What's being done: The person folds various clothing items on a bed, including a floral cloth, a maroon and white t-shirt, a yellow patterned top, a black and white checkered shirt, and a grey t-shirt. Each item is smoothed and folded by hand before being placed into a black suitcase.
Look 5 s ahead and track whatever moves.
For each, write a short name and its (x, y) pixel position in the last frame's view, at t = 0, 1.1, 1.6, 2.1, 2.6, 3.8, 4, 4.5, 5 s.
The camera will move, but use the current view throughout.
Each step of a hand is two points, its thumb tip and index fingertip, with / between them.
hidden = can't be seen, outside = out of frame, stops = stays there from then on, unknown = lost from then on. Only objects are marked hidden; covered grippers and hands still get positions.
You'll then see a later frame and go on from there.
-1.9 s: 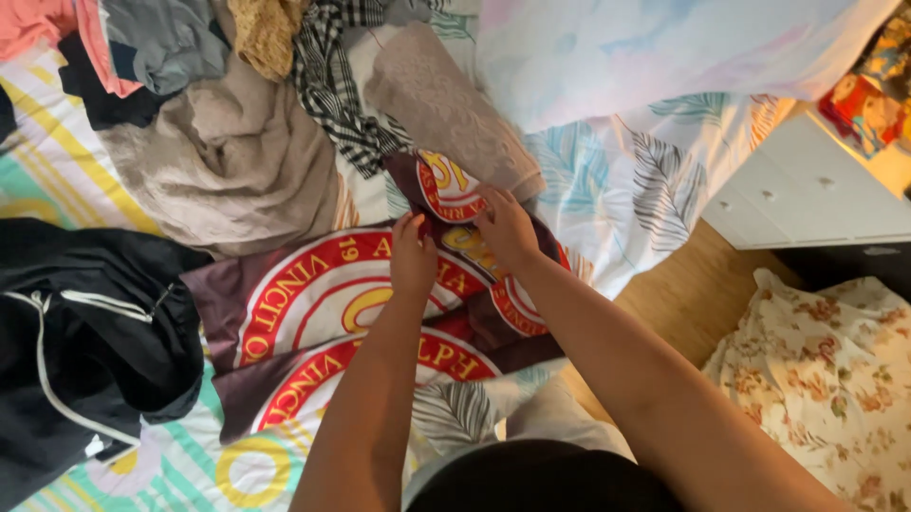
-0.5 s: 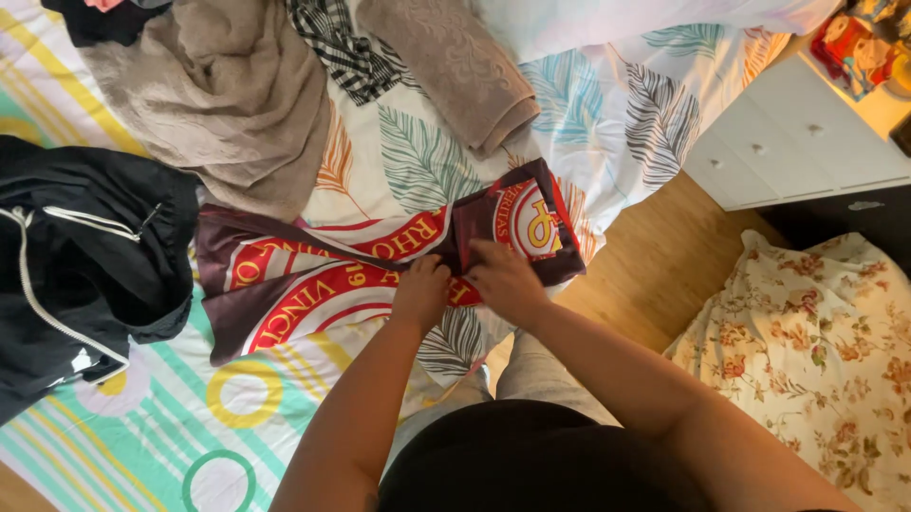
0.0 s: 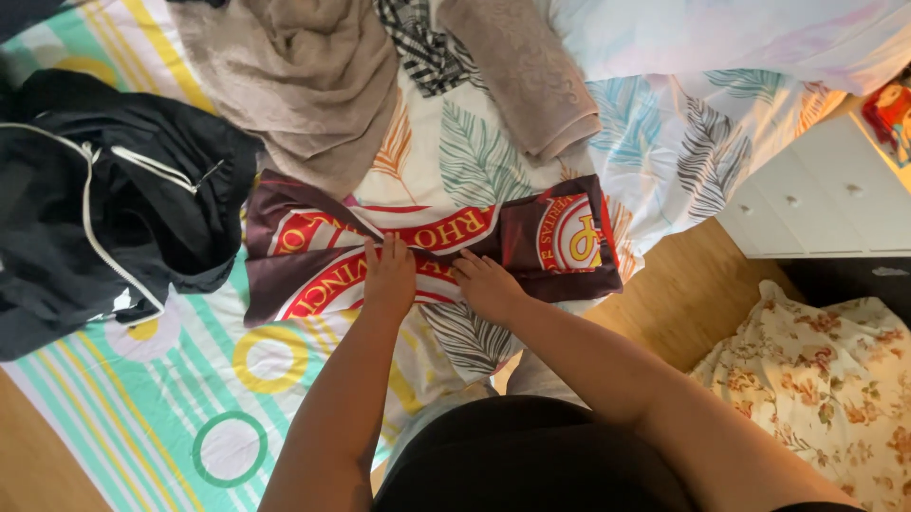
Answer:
maroon and white printed t-shirt: (427, 256) (391, 264) (392, 267) (405, 265) (481, 258) (494, 237) (496, 236) (544, 264) (478, 198)
left hand: (405, 268)/(402, 249) (316, 277)/(302, 261) (267, 337)/(254, 327) (262, 306)/(249, 310) (449, 294)/(435, 262) (446, 247)/(419, 227) (433, 260)/(417, 259) (506, 276)/(505, 248) (384, 262)/(381, 259)
right hand: (464, 294)/(454, 273) (358, 304)/(344, 289) (359, 309)/(357, 303) (364, 343)/(357, 337) (434, 249)/(435, 246) (569, 239)/(581, 212) (522, 268)/(518, 264) (517, 198)/(492, 158) (547, 174)/(530, 151)

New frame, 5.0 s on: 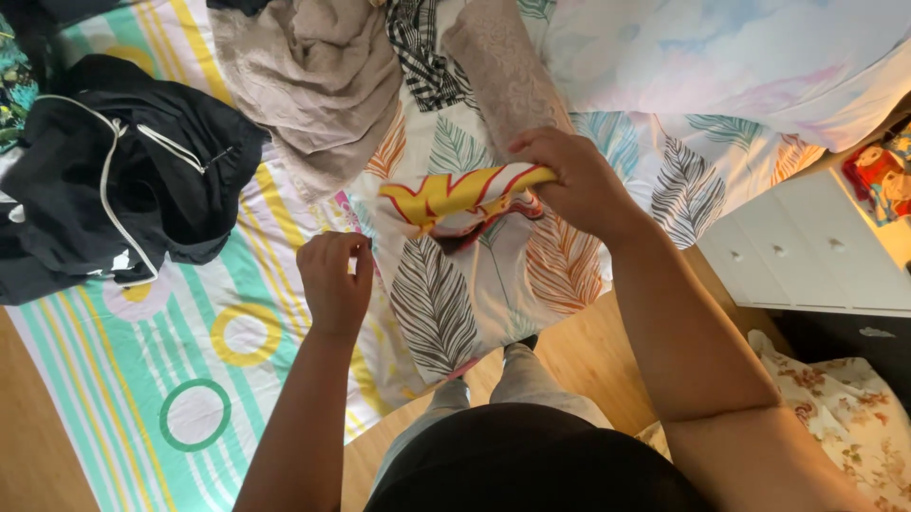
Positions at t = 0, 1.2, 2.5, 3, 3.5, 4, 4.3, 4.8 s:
maroon and white printed t-shirt: (467, 199) (453, 247) (418, 216) (610, 315) outside outside outside outside
left hand: (377, 252)/(374, 248) (438, 332)/(435, 313) (370, 261)/(394, 232) (561, 287)/(587, 278) outside outside outside outside
right hand: (530, 184)/(517, 162) (532, 309)/(521, 298) (499, 257)/(476, 227) (739, 316)/(764, 295) outside outside outside outside

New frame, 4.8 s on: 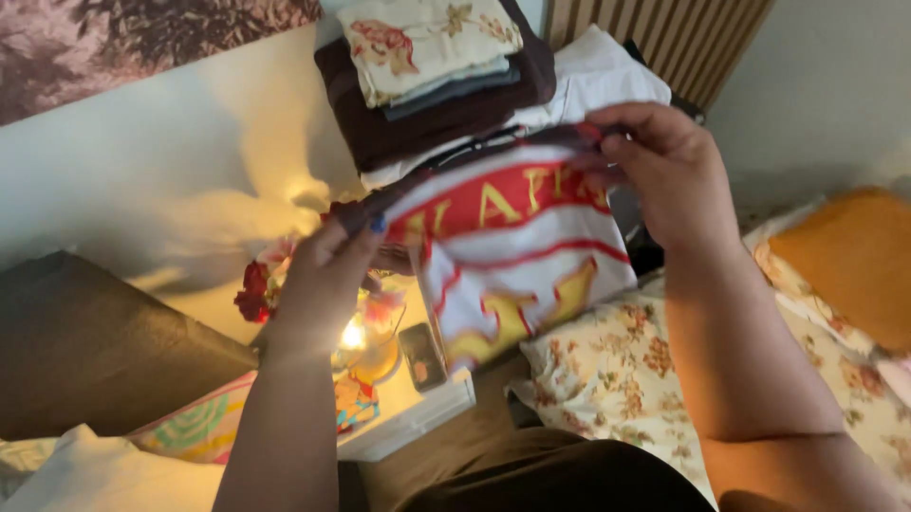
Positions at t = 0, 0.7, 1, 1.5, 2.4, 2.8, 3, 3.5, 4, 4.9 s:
maroon and white printed t-shirt: (498, 242) (355, 24) (345, 3) (363, 14) (385, 48) (386, 50) (389, 30) (441, 78) (441, 78) hidden
left hand: (382, 233)/(398, 209) (291, 73)/(283, 69) (284, 15)/(283, 23) (279, 9)/outside (385, 44)/(370, 30) (388, 41)/(367, 20) (399, 30)/outside (437, 119)/(402, 60) (484, 456)/(452, 411) outside
right hand: (609, 147)/(594, 127) (457, 4)/outside outside outside (393, 38)/(388, 18) (400, 30)/(389, 10) (411, 27)/outside (458, 117)/(437, 46) (512, 483)/(491, 426) outside

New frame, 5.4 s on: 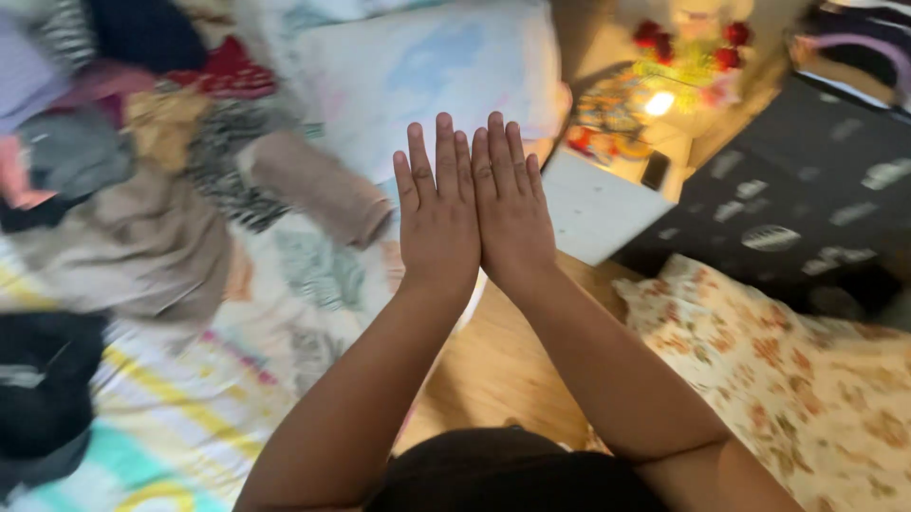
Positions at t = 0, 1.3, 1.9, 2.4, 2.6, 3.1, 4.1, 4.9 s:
yellow patterned top: (167, 122) (167, 122) (167, 122) (167, 122) (167, 122) (167, 122) (200, 168) (365, 239)
left hand: (463, 188)/(458, 124) (312, 219)/(293, 206) (332, 236)/(310, 234) (330, 235)/(310, 234) (330, 233)/(310, 232) (327, 231)/(309, 232) (221, 212)/(212, 207) (377, 264)/(329, 251)
right hand: (475, 195)/(483, 130) (310, 219)/(290, 198) (314, 218)/(306, 188) (317, 223)/(309, 191) (319, 222)/(308, 191) (321, 223)/(310, 192) (303, 208)/(294, 179) (357, 209)/(347, 221)

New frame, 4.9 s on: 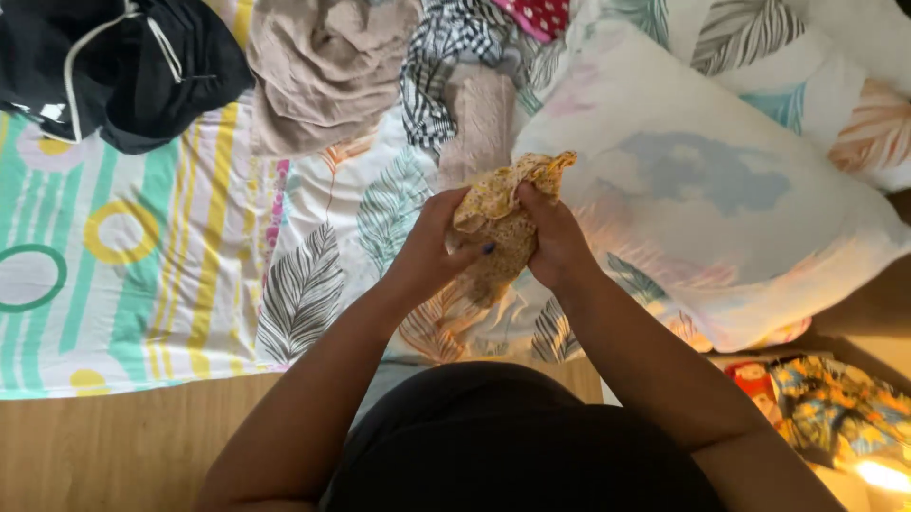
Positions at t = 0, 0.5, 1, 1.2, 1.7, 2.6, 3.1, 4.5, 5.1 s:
yellow patterned top: (501, 220) (375, 272) (304, 299) (338, 309) outside outside outside outside outside
left hand: (483, 248)/(463, 190) (348, 251)/(351, 246) (312, 252)/(335, 243) (368, 303)/(412, 284) outside/(608, 475) outside outside outside outside
right hand: (529, 187)/(509, 183) (432, 238)/(419, 223) (376, 259)/(383, 232) (392, 292)/(414, 246) outside/(711, 511) outside outside outside outside

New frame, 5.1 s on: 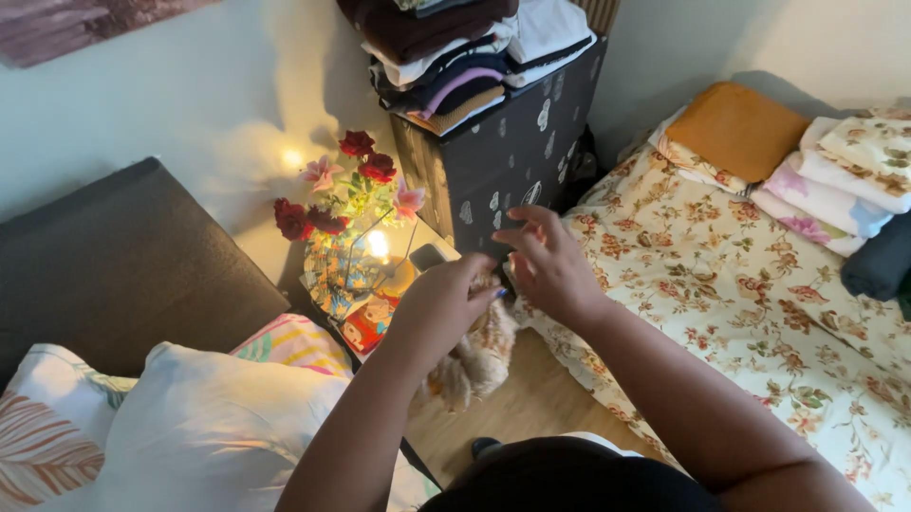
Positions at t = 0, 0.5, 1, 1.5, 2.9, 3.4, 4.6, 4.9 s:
yellow patterned top: (473, 348) (480, 332) (457, 277) (459, 305) (515, 321) (476, 328) (494, 320) (504, 299)
left hand: (501, 286)/(482, 264) (483, 274)/(480, 237) (414, 226)/(403, 197) (429, 239)/(427, 216) (482, 315)/(488, 296) (463, 280)/(460, 287) (484, 337)/(498, 283) (481, 351)/(502, 305)
right hand: (513, 265)/(502, 233) (486, 303)/(491, 242) (518, 283)/(506, 268) (480, 328)/(462, 315) (545, 296)/(488, 255) (495, 288)/(502, 235) (522, 243)/(494, 251) (530, 225)/(500, 234)

